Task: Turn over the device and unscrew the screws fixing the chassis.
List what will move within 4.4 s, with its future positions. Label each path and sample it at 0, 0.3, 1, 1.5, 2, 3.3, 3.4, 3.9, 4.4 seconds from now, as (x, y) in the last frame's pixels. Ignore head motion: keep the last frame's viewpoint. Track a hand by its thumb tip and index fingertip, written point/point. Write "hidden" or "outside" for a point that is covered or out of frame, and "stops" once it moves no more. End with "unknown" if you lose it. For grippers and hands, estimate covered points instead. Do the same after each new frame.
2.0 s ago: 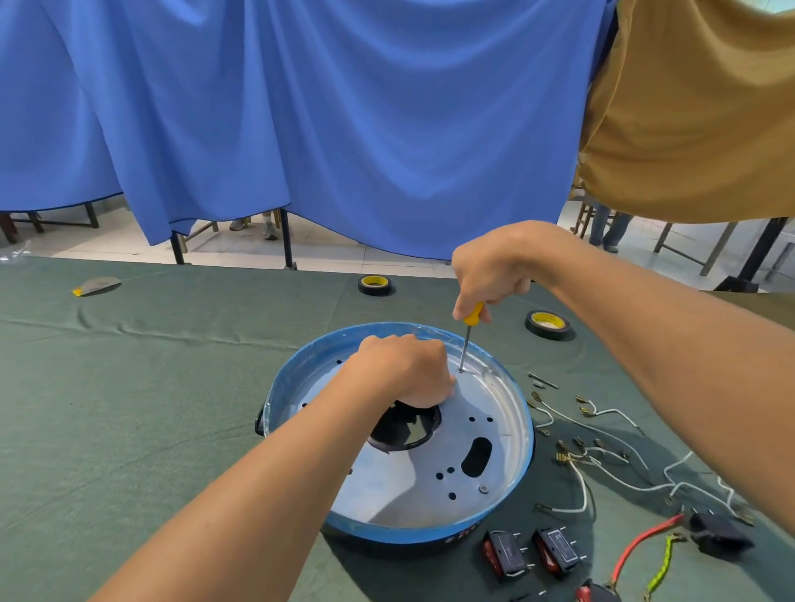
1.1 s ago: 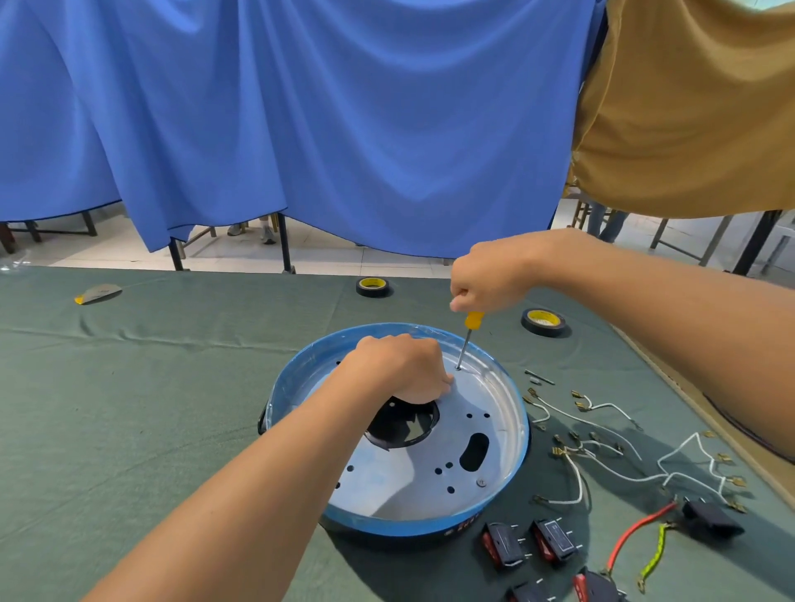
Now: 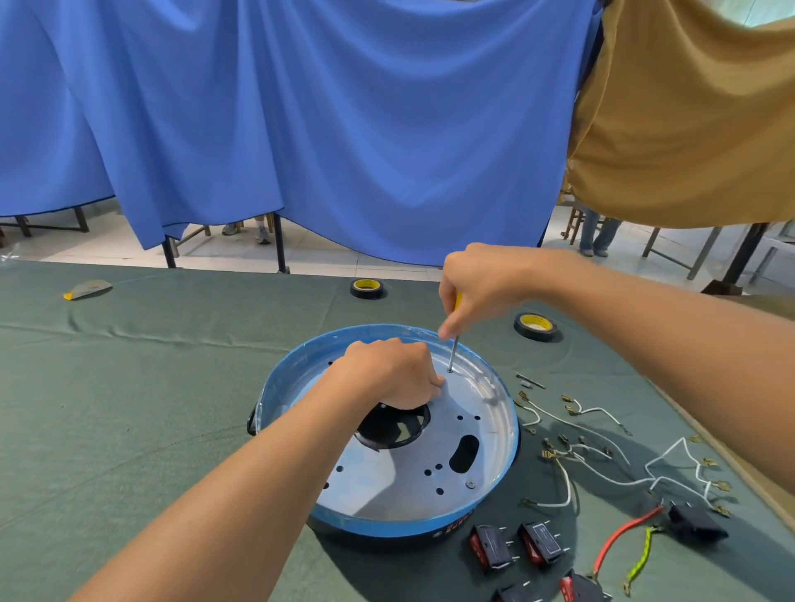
right hand: (434, 331)/(468, 320) (455, 310)/(483, 322) (456, 319)/(461, 317) (440, 315)/(445, 298) (425, 292)/(459, 301) (452, 296)/(458, 291) (442, 296)/(456, 296) (431, 283)/(462, 298) (457, 300)/(460, 292)

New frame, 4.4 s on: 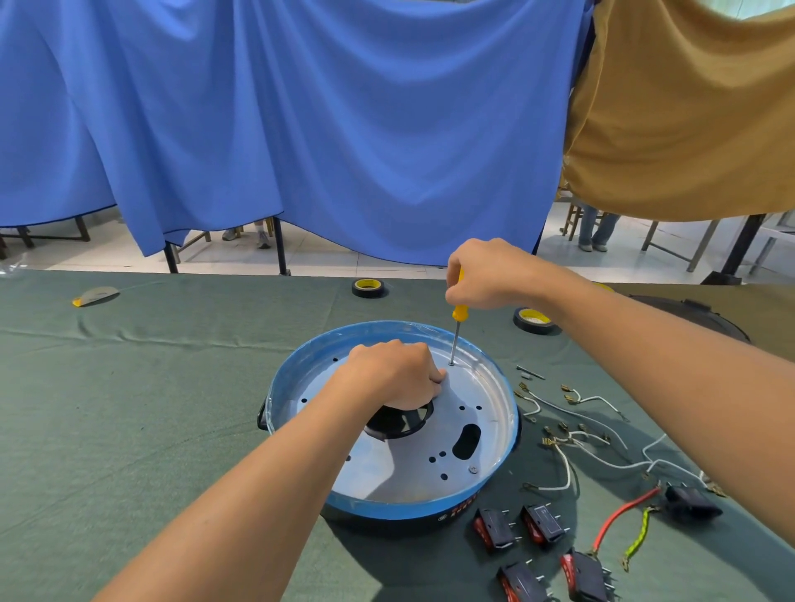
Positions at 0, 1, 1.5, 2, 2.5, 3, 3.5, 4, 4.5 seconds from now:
right hand: (456, 295)/(459, 287) (448, 289)/(455, 284) (437, 283)/(467, 289) (449, 295)/(456, 287) (439, 285)/(467, 289) (436, 279)/(473, 283) (455, 292)/(460, 286) (434, 287)/(462, 290) (448, 282)/(465, 291)

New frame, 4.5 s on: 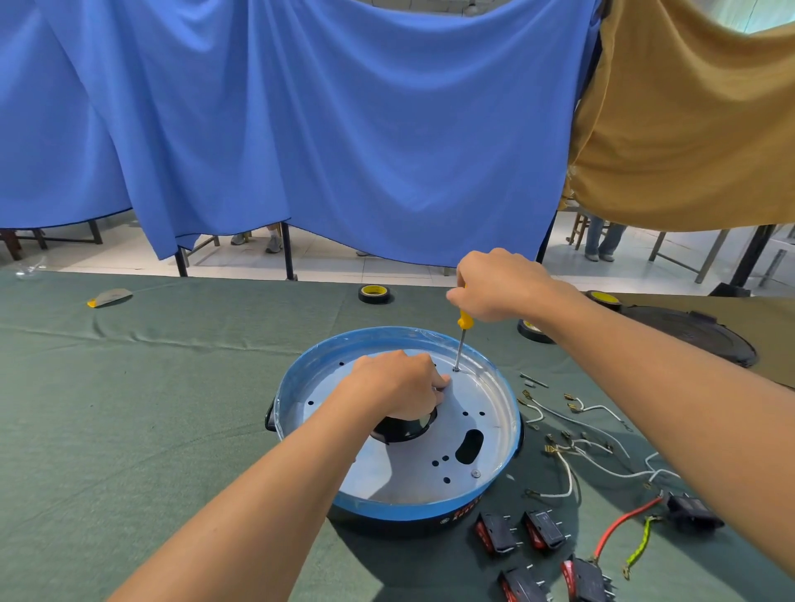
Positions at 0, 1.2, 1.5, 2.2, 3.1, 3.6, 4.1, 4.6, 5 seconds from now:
right hand: (454, 290)/(469, 299) (464, 299)/(466, 290) (457, 295)/(476, 299) (453, 290)/(470, 297) (461, 294)/(469, 282) (451, 286)/(474, 294) (460, 298)/(466, 289) (467, 301)/(481, 283) (457, 301)/(464, 277)

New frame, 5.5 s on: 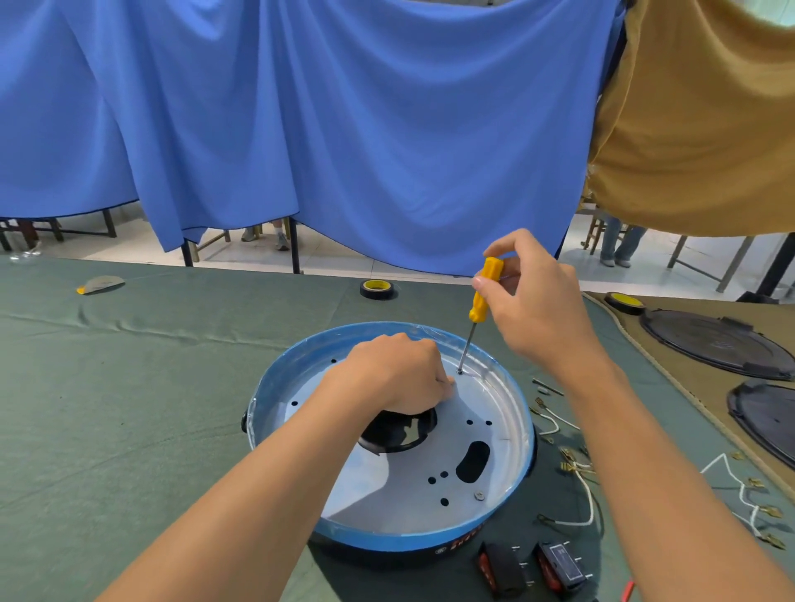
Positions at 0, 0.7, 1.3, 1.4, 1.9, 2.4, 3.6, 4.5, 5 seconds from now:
yellow-handled screwdriver: (477, 314) (478, 315) (481, 313) (479, 313) (483, 313) (486, 314) (476, 308) (514, 291) (598, 264)
left hand: (457, 375)/(434, 378) (457, 371)/(437, 370) (460, 370)/(440, 367) (459, 370)/(439, 367) (459, 369)/(432, 374) (459, 368)/(436, 368) (454, 363)/(454, 352) (463, 357)/(462, 362) (472, 337)/(467, 343)
right hand: (473, 275)/(483, 260) (478, 271)/(478, 249) (476, 270)/(483, 261) (462, 273)/(484, 262) (474, 277)/(484, 261) (471, 272)/(485, 255) (457, 287)/(467, 261) (514, 259)/(538, 208) (592, 235)/(592, 201)

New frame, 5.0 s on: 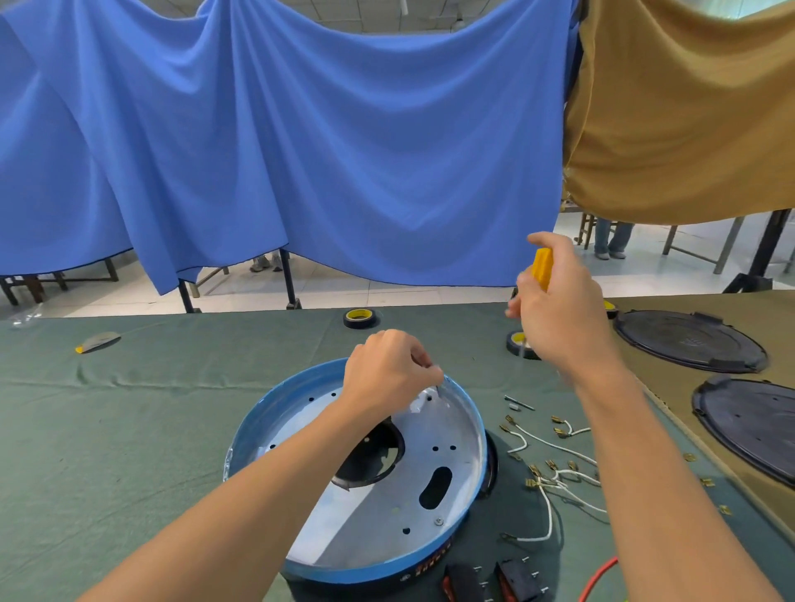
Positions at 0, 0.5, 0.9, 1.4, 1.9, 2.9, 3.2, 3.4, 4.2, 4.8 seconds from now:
yellow-handled screwdriver: (537, 292) (515, 358) (567, 359) (539, 373) (458, 316) (420, 370) (414, 345) (450, 284) (525, 426) (518, 396)
round blue and black cooker body: (356, 469) (356, 469) (356, 468) (358, 466) (362, 462) (356, 458) (357, 458) (360, 458) (366, 456) (350, 386)
small metal screw: hidden (464, 360) (541, 373) (527, 397) stops
left hand: (436, 366)/(433, 372) (454, 344)/(452, 347) (425, 375)/(425, 348) (403, 392)/(393, 352) (406, 421)/(383, 380) (395, 416)/(378, 382) (393, 416)/(375, 389) (395, 418)/(376, 395) (276, 420)/(275, 432) (259, 364)/(257, 354)
right hand: (526, 267)/(524, 235) (465, 362)/(462, 345) (551, 374)/(551, 363) (541, 385)/(537, 376) (452, 279)/(455, 259) (402, 328)/(411, 326) (400, 297)/(406, 299) (458, 221)/(443, 224) (456, 408)/(466, 417) (439, 346)/(455, 348)

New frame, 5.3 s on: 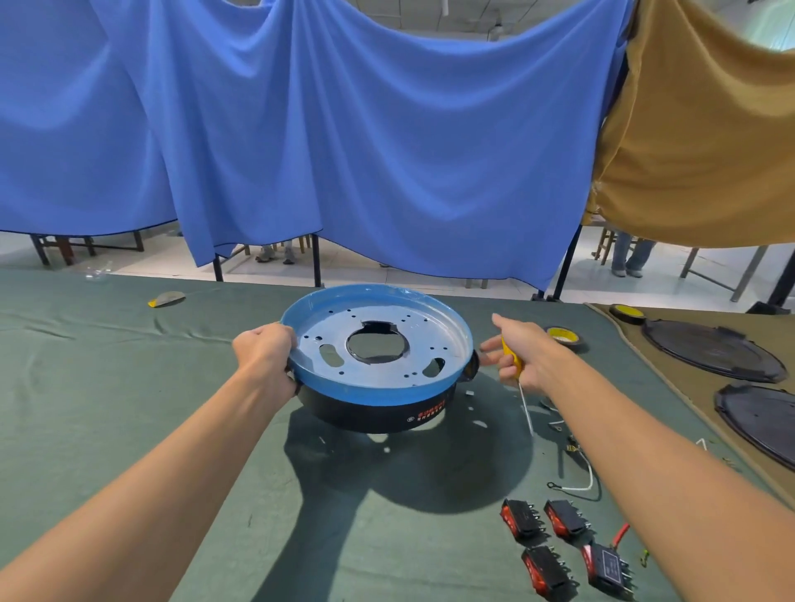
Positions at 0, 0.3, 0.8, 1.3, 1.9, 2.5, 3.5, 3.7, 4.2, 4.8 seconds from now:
yellow-handled screwdriver: (519, 379) (521, 406) (527, 354) (606, 358) (589, 359) (568, 414) (559, 414) (552, 404) (544, 331) (524, 340)
round blue and black cooker body: (378, 355) (372, 356) (393, 361) (440, 376) (436, 380) (435, 382) (426, 390) (421, 407) (416, 416) (412, 418)
left hand: (294, 351)/(294, 336) (291, 355)/(290, 339) (315, 356)/(315, 341) (357, 363)/(360, 351) (384, 339)/(377, 320) (415, 363)/(411, 359) (446, 371)/(448, 348) (452, 374)/(455, 356) (486, 413)/(497, 397) (488, 410)/(501, 397)
right hand: (491, 321)/(482, 352) (487, 391)/(473, 392) (512, 362)/(523, 370) (577, 374)/(580, 374) (586, 369)/(582, 374) (523, 395)/(531, 380) (520, 400)/(533, 380) (512, 392)/(528, 373) (538, 294)/(526, 281) (529, 300)/(520, 287)

